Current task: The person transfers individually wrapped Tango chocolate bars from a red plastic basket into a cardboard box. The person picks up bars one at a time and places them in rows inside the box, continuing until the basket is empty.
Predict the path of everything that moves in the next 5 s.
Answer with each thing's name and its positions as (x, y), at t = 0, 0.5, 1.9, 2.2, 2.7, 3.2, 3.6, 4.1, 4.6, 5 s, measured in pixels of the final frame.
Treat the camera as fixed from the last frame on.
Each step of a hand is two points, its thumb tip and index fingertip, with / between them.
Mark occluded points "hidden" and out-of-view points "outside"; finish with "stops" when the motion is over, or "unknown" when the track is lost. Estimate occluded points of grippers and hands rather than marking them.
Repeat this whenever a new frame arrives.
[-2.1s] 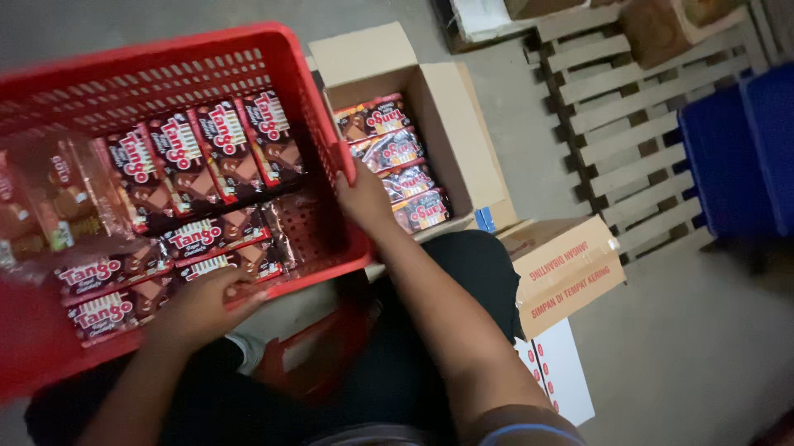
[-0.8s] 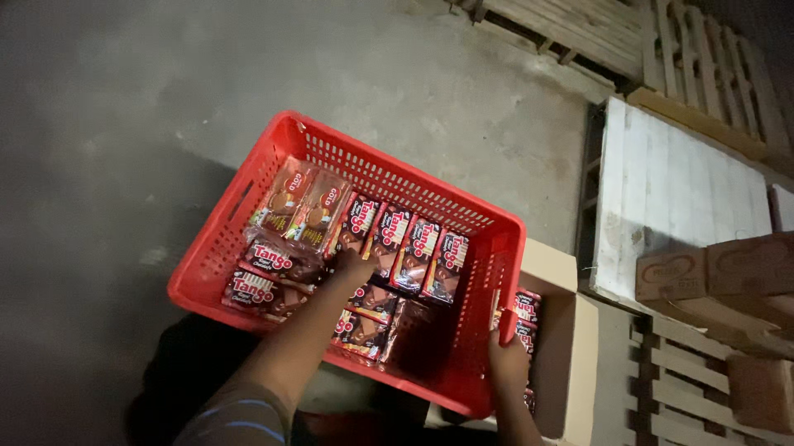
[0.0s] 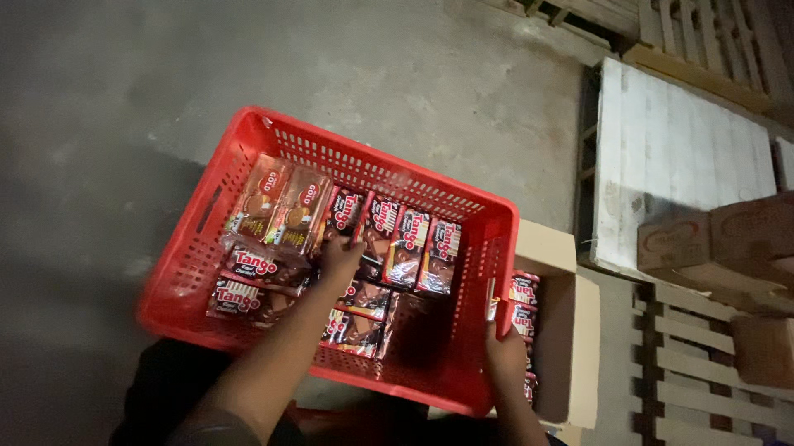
red plastic basket: (335, 258) (336, 255) (362, 275) (363, 268) (365, 259) (362, 259) (361, 258) (359, 259) (357, 265) (336, 259)
Tango chocolate bar: (361, 223) (366, 297) (570, 389) (513, 359) (501, 350) (504, 353) (503, 351) (507, 353) (521, 359) (521, 359)
left hand: (363, 245)/(355, 242) (330, 277)/(334, 269) (413, 397)/(407, 383) (400, 391)/(395, 376) (391, 394)/(389, 375) (381, 390)/(374, 375) (383, 391)/(376, 374) (386, 391)/(378, 374) (401, 395)/(393, 377) (413, 405)/(400, 386)
right hand: (493, 320)/(491, 327) (487, 327)/(492, 329) (592, 411)/(594, 381) (523, 361)/(523, 346) (507, 357)/(504, 338) (498, 350)/(502, 331) (487, 354)/(502, 332) (484, 356)/(496, 321) (518, 318)/(512, 304) (476, 320)/(483, 308)

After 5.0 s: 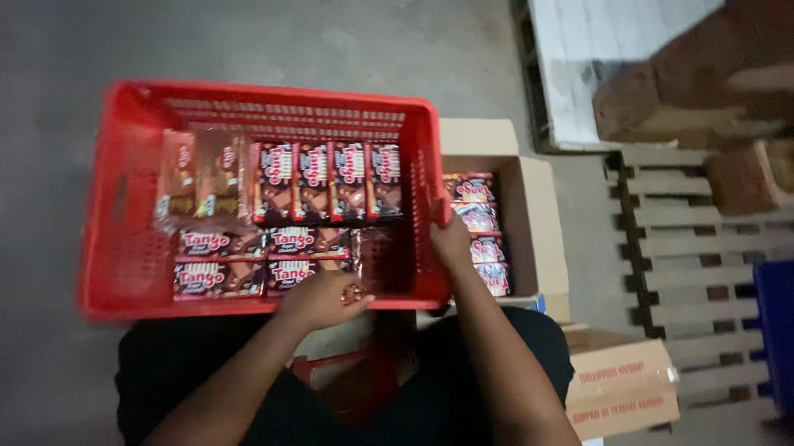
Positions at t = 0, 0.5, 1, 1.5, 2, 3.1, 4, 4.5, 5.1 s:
red plastic basket: (267, 202) (265, 204) (263, 206) (259, 201) (264, 200) (286, 227) (307, 195) stops
Tango chocolate bar: (311, 182) (311, 182) (311, 182) (309, 174) (304, 180) (388, 320) (484, 215) (463, 214) (464, 215)
left hand: (369, 304)/(359, 295) (355, 228)/(346, 228) (342, 213)/(335, 215) (329, 191)/(332, 197) (291, 195)/(283, 201) (376, 300)/(376, 296) (369, 306)/(365, 294) (359, 311)/(352, 302) (356, 315)/(350, 305)
right hand: (432, 224)/(439, 212) (430, 223)/(440, 220) (434, 221)/(437, 225) (434, 222)/(432, 224) (432, 219)/(437, 224) (413, 329)/(412, 301) (500, 220)/(491, 213) (476, 214)/(463, 204) (461, 207)/(462, 190)

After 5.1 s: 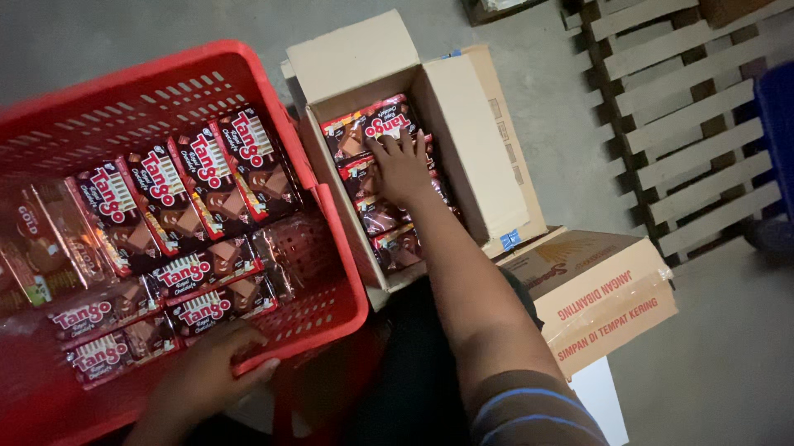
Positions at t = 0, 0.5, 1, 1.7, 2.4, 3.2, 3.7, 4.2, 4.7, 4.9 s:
red plastic basket: (134, 245) (133, 246) (129, 245) (125, 252) (70, 287) (72, 293) (63, 294) (83, 281) (84, 318) (96, 348)
Tango chocolate bar: (257, 161) (257, 161) (257, 161) (257, 161) (257, 161) (257, 161) (248, 154) (157, 241) (246, 356) (310, 372)
left hand: (275, 364)/(265, 352) (273, 366)/(264, 351) (275, 364)/(267, 351) (275, 358)/(261, 347) (265, 367)/(267, 339) (253, 203)/(267, 208) (239, 188)/(244, 196) (100, 298)/(86, 276) (150, 359)/(158, 346) (246, 350)/(252, 314)
right hand: (373, 165)/(369, 139) (355, 193)/(359, 153) (348, 194)/(343, 162) (362, 164)/(389, 138) (319, 173)/(337, 155) (298, 179)/(320, 180) (294, 178)/(316, 180) (300, 181)/(315, 187) (364, 262)/(349, 244) (357, 375)/(348, 328)

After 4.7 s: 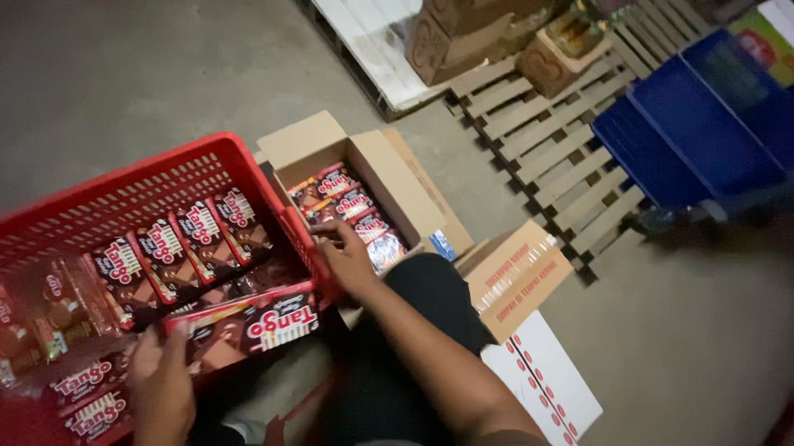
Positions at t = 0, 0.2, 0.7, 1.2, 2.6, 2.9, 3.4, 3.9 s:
red plastic basket: (130, 304) (153, 297) (198, 269) (160, 275) (153, 276) (151, 275) (150, 278) (146, 279)
Tango chocolate bar: (248, 328) (299, 316) (368, 244) (335, 178) (319, 187) stops
left hand: (180, 323)/(184, 318) (252, 298)/(252, 282) (304, 319)/(298, 287) (287, 340)/(287, 330) (292, 352)/(285, 341) stops
right hand: (325, 243)/(313, 231) (329, 288)/(319, 266) (400, 247)/(390, 226) (369, 178)/(350, 165) (318, 210)/(312, 172) (311, 217)/(307, 189) (310, 214)/(324, 184) (310, 219)/(311, 187)

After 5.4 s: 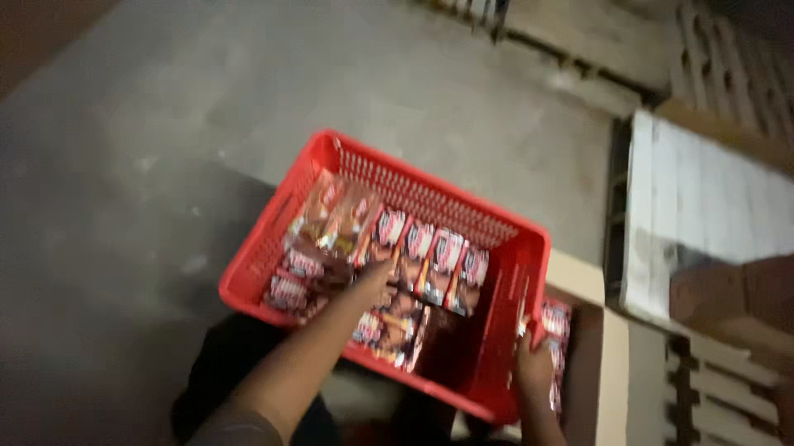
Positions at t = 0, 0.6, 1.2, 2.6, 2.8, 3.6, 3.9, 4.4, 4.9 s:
red plastic basket: (387, 273) (383, 267) (383, 271) (392, 267) (392, 267) (410, 265) stops
Tango chocolate bar: (383, 238) (380, 237) (381, 233) (512, 437) (588, 418) (526, 409) (525, 410) (533, 413) (534, 411)
left hand: (393, 259)/(398, 268) (386, 268)/(382, 280) (380, 250)/(366, 253) (435, 408)/(446, 372) (418, 370)/(419, 353) (391, 354)/(396, 352) (391, 355)/(394, 355) (384, 350)/(385, 351) (392, 350)/(389, 351)
right hand: (528, 333)/(526, 346) (528, 334)/(520, 345) (527, 330)/(514, 344) outside/(545, 429) outside/(620, 427) (541, 414)/(530, 396) (520, 404)/(515, 386) (521, 390)/(558, 379) (526, 416)/(553, 388)

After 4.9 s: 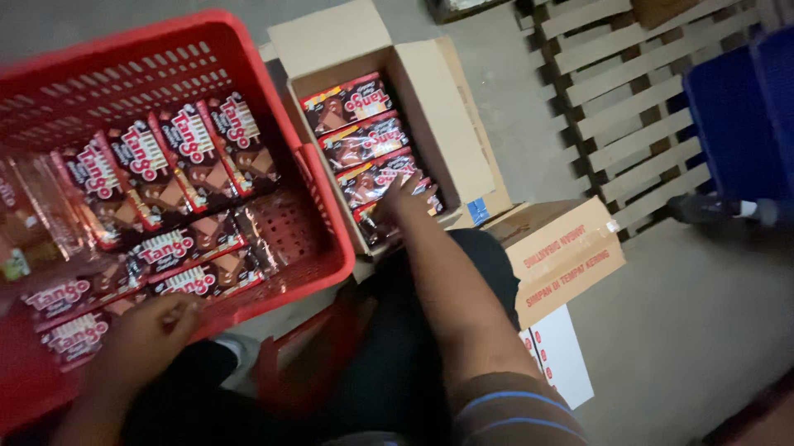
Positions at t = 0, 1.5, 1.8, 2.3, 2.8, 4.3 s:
red plastic basket: (124, 208) (105, 233) (107, 240) (104, 231) (91, 233) (53, 281)
Tango chocolate bar: (99, 190) (99, 190) (99, 190) (107, 185) (107, 168) (376, 262)
left hand: (195, 309)/(201, 307) (88, 213)/(102, 206) (128, 191)/(124, 204) (145, 204)/(162, 212) (109, 175)/(136, 183) (271, 319)/(265, 284)
right hand: (387, 226)/(402, 174) (308, 180)/(318, 185) (309, 180)/(320, 184) (312, 178)/(323, 186) (313, 179)/(318, 179) (399, 253)/(396, 228)

